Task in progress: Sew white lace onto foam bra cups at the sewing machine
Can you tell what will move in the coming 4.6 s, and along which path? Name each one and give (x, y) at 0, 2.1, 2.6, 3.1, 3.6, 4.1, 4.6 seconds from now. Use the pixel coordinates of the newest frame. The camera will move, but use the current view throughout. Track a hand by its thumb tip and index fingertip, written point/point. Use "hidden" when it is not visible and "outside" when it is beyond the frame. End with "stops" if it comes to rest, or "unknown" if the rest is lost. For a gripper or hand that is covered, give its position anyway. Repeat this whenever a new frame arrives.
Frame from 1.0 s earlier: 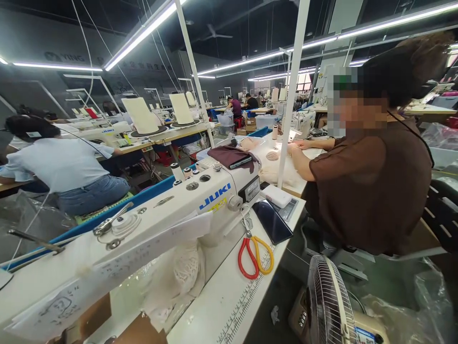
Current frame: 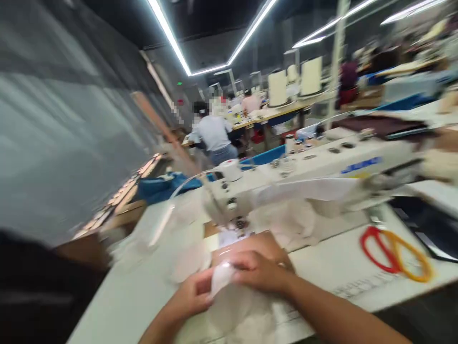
foam bra cup with white lace: (190, 263) (222, 282) (221, 300) (226, 311) stops
small metal thread snips: hidden hidden (236, 272) (240, 264) (221, 262) (223, 263) (218, 264)

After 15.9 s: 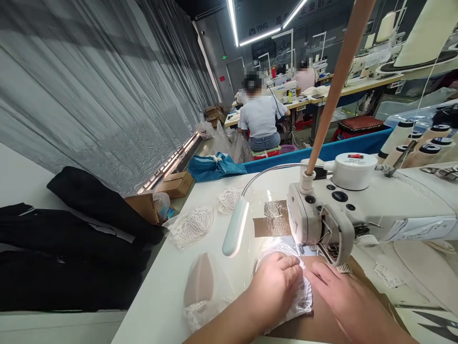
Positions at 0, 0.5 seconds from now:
foam bra cup with white lace: (285, 277) (283, 256)
left hand: (300, 276)/(307, 276) (302, 258)/(308, 261)
right hand: (334, 284)/(306, 272) (333, 272)/(303, 256)

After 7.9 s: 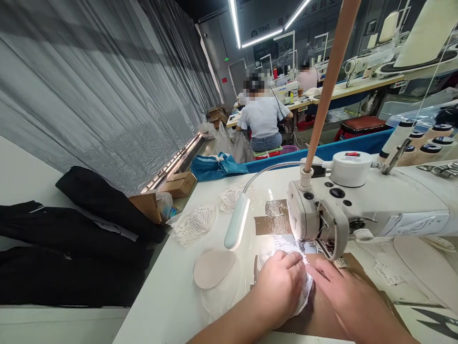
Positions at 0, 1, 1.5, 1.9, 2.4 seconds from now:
foam bra cup with white lace: (288, 277) (277, 248) (288, 311) (291, 305) (306, 308)
left hand: (305, 275)/(307, 274) (289, 269)/(298, 252) (288, 278)/(294, 262) (285, 263)/(270, 256) (304, 299)/(309, 286)
right hand: (337, 283)/(308, 265) (331, 279)/(306, 265) (330, 289)/(305, 285) (332, 289)/(309, 287) (335, 282)/(316, 276)

